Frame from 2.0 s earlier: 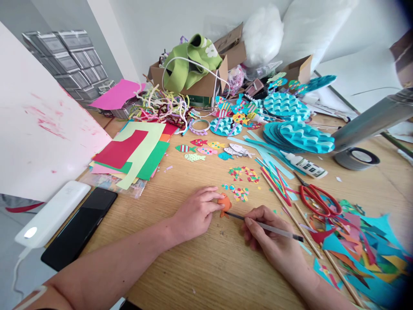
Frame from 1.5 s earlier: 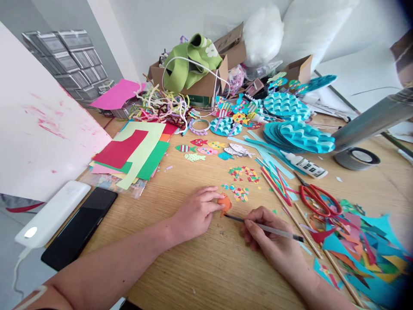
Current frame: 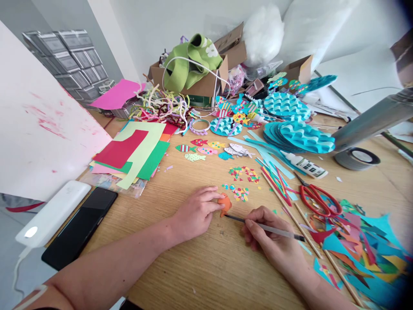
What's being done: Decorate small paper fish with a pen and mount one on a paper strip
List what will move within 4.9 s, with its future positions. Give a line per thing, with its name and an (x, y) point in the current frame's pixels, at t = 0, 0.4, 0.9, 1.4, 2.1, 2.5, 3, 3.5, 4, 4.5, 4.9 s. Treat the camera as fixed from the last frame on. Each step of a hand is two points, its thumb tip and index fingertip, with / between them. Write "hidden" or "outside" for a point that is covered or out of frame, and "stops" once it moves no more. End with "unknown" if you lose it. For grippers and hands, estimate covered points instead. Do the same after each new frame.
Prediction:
clear pen with black tip: (265, 226) (264, 227) (266, 227) (283, 227) (283, 230) (266, 229) (260, 228) (272, 224) (284, 236) (284, 236) (277, 234)
left hand: (209, 208)/(228, 209) (209, 208)/(228, 209) (209, 208)/(228, 209) (211, 207)/(227, 208) (210, 211)/(227, 213) (212, 213)/(229, 215) (212, 214)/(231, 217) (213, 214)/(230, 215) (217, 214)/(226, 221) (219, 228)/(224, 229) (211, 202)/(202, 221)
right hand: (244, 218)/(247, 227) (243, 219)/(246, 227) (247, 219)/(248, 227) (262, 212)/(262, 211) (266, 218)/(252, 208) (252, 217)/(237, 211) (248, 218)/(236, 214) (259, 223)/(246, 219) (262, 224)/(254, 223) (261, 223)/(255, 223) (255, 223)/(247, 224)

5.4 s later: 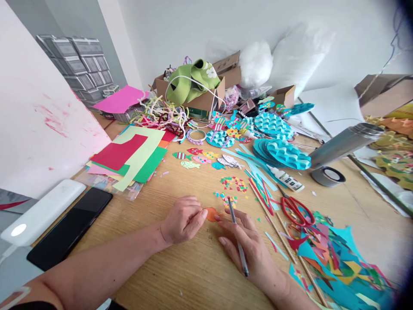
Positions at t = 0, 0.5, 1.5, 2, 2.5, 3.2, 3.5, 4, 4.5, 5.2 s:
clear pen with black tip: (237, 236) (257, 242) (257, 253) (256, 253) (256, 254) (237, 241) (239, 244) (239, 234) (238, 234) (252, 254)
orange paper fish: (212, 214) (214, 219) (211, 229) (210, 228) (210, 228) (211, 223) (211, 223) (211, 218) stops
right hand: (221, 237)/(216, 225) (240, 232)/(231, 227) (241, 238)/(231, 235) (239, 238)/(230, 235) (239, 238)/(229, 237) (229, 234)/(213, 226) (230, 235)/(216, 228) (233, 235)/(220, 220) (238, 231)/(222, 221) (259, 257)/(245, 239)

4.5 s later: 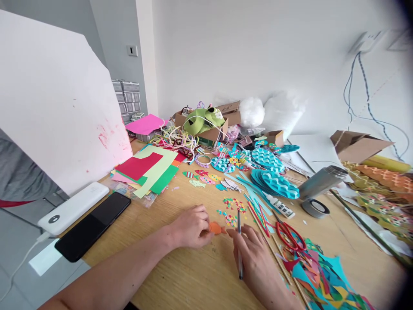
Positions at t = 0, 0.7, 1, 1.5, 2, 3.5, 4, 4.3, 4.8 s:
clear pen with black tip: (239, 244) (251, 269) stops
left hand: (211, 233)/(206, 235) (207, 218)/(207, 224) (202, 220)/(212, 227) (203, 222)/(212, 230) stops
right hand: (239, 243)/(226, 231) (258, 273)/(245, 255) (262, 275)/(247, 257) outside/(263, 303) (295, 267)/(290, 258) (258, 202)/(255, 202) (258, 204)/(252, 201) (254, 204)/(248, 199) (254, 203)/(251, 203)

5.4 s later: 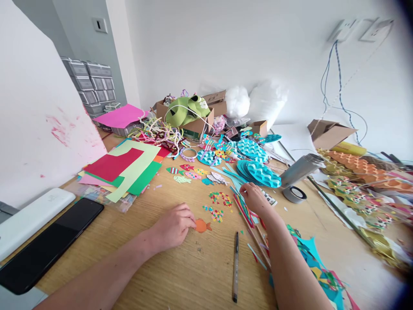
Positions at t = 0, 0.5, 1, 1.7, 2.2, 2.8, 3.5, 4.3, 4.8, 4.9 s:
short yellow paper strip: hidden hidden (251, 187) (198, 229) (202, 229) (259, 220) hidden hidden hidden hidden
left hand: (186, 223)/(199, 229) (185, 224)/(199, 230) (186, 222)/(200, 224) (186, 216)/(197, 218) (187, 222)/(198, 227) stops
right hand: (243, 191)/(239, 193) (240, 194)/(237, 195) (254, 185)/(251, 187) (207, 245)/(197, 244) (210, 242)/(201, 243) (263, 210)/(264, 215) (254, 203)/(244, 203) (252, 202)/(243, 201) (247, 199)/(244, 203) (246, 199)/(243, 202)

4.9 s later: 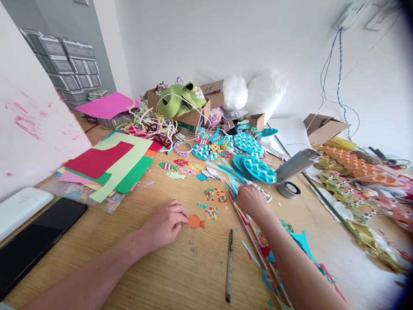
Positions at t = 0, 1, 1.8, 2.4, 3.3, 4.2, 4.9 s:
light blue paper strip: hidden (247, 186) (252, 183) (252, 185) (197, 243) (192, 243) (190, 244)
left hand: (178, 220)/(192, 225) (177, 220)/(191, 225) (177, 220)/(191, 225) (177, 220)/(191, 224) (181, 222)/(196, 217) (179, 220)/(193, 221) (181, 222)/(188, 229)
right hand: (241, 195)/(238, 198) (247, 188)/(248, 191) (248, 187)/(253, 189) (247, 188)/(254, 191) (195, 235)/(198, 243) (193, 244)/(194, 239) (193, 244)/(188, 238)

